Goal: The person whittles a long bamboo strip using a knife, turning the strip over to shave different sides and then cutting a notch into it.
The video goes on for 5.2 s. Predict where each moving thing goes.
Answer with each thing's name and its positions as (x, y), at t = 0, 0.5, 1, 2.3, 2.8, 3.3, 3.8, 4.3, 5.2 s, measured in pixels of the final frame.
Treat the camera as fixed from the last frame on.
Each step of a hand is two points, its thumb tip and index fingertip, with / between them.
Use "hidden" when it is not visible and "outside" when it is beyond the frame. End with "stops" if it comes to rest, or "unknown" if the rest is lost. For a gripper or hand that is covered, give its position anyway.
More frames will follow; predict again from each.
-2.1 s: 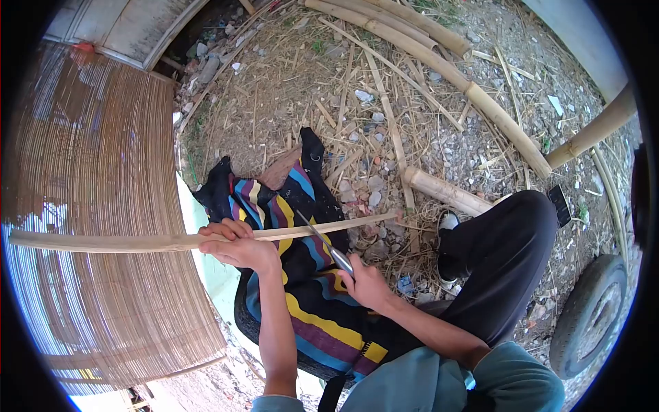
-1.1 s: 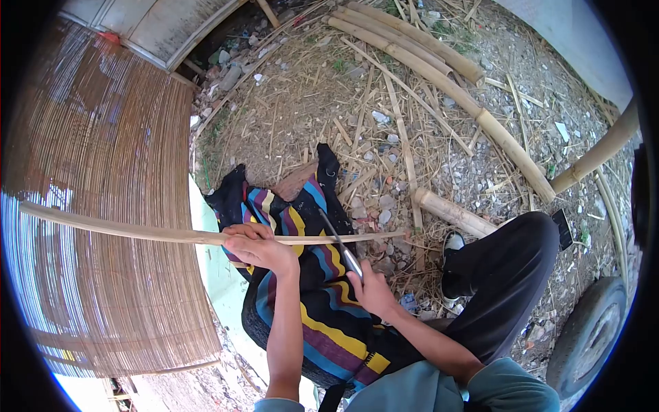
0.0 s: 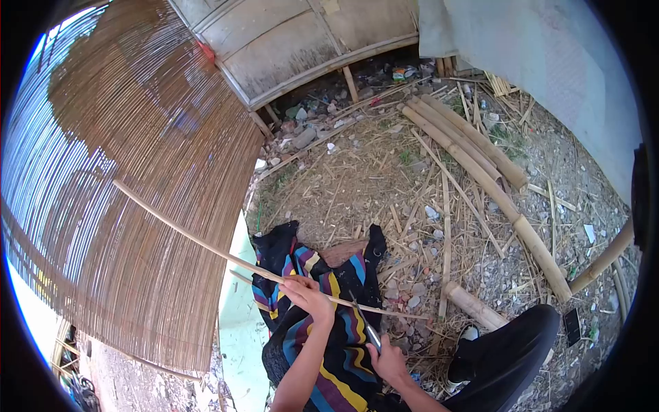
long bamboo strip: (263, 273) (273, 260) (272, 251) (284, 268) (281, 273) (277, 276) (278, 278) (280, 278) (289, 269)
knife with metal handle: (368, 327) (383, 319) (408, 322) (386, 323) (382, 332) (379, 326) (381, 324) (398, 326) (416, 330)
left hand: (284, 278)/(299, 280) (303, 268)/(311, 270) (310, 264)/(309, 262) (298, 261)/(311, 274) (283, 264)/(298, 276) (284, 268)/(299, 282) (287, 269)/(300, 281) (288, 269)/(303, 284) (297, 260)/(310, 274)
right hand: (371, 343)/(384, 341) (381, 341)/(393, 326) (402, 342)/(407, 339) (387, 338)/(395, 338) (380, 346)/(391, 344) (382, 340)/(393, 337) (382, 336)/(393, 336) (394, 339)/(403, 340) (411, 340)/(415, 346)

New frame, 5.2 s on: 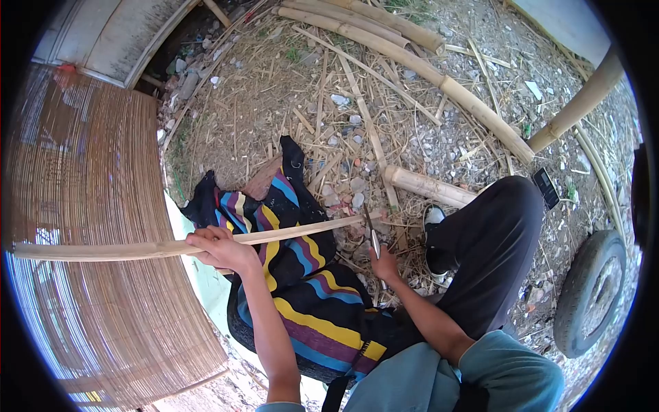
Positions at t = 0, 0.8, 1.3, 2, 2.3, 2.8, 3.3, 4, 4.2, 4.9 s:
knife with metal handle: (373, 233) (373, 231) (375, 229) (345, 232) (386, 234) (312, 238) (376, 230) (389, 229) (364, 227) (365, 226)
right hand: (372, 246)/(380, 250) (371, 244)/(380, 248) (372, 241)/(379, 248) (351, 249)/(361, 249) (383, 245)/(390, 246) (326, 255)/(335, 251) (377, 242)/(385, 245) (387, 237)/(396, 242) (368, 238)/(376, 239) (370, 238)/(378, 239)

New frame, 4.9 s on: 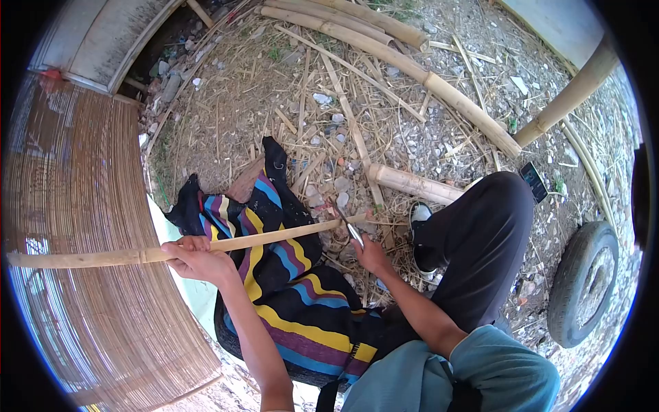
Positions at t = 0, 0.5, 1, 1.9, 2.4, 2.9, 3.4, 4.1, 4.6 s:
knife with metal handle: (350, 227) (362, 226) (376, 234) (337, 225) (349, 225) (344, 226) (367, 229) (364, 235) (319, 258)
right hand: (356, 238)/(364, 239) (364, 237)/(372, 237) (376, 242)/(382, 245) (347, 237)/(356, 239) (354, 237)/(363, 237) (348, 238)/(356, 239) (364, 240)/(371, 242) (362, 246)/(369, 248) (319, 272)/(329, 264)

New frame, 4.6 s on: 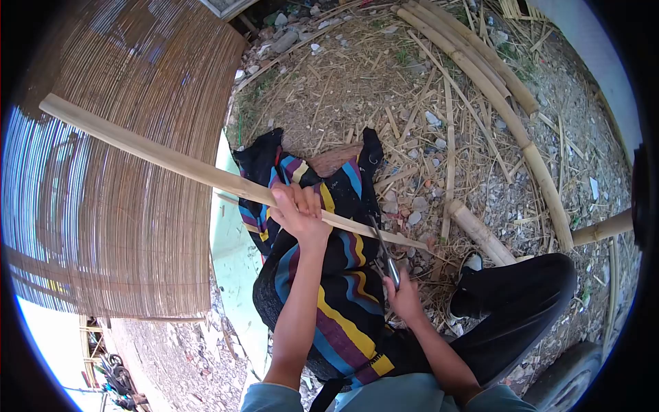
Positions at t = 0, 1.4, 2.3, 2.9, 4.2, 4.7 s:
long bamboo strip: (257, 193) (255, 193) (254, 197) (259, 194) (269, 184) (268, 186)
knife with metal handle: (389, 261) (401, 257) (375, 247) (373, 247) (424, 263) (409, 249)
left hand: (270, 185)/(292, 200) (257, 184)/(285, 196) (257, 187)/(284, 199) (261, 182)/(287, 196) (270, 172)/(297, 190) (274, 173)/(298, 194)
right hand: (384, 274)/(394, 270) (396, 274)/(404, 275) (380, 270)/(391, 268) (378, 270)/(388, 268) (415, 270)/(417, 281) (406, 266)/(408, 271)

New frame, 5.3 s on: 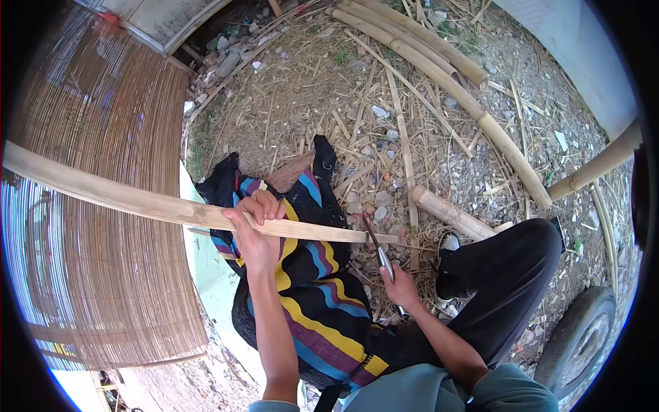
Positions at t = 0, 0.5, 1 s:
knife with metal handle: (379, 249) (389, 249) (362, 245)
left hand: (219, 207)/(259, 220) (212, 203)/(257, 188) (210, 199)/(245, 194)
right hand: (381, 268)/(387, 269) (386, 262)/(394, 264) (368, 261)/(373, 258)

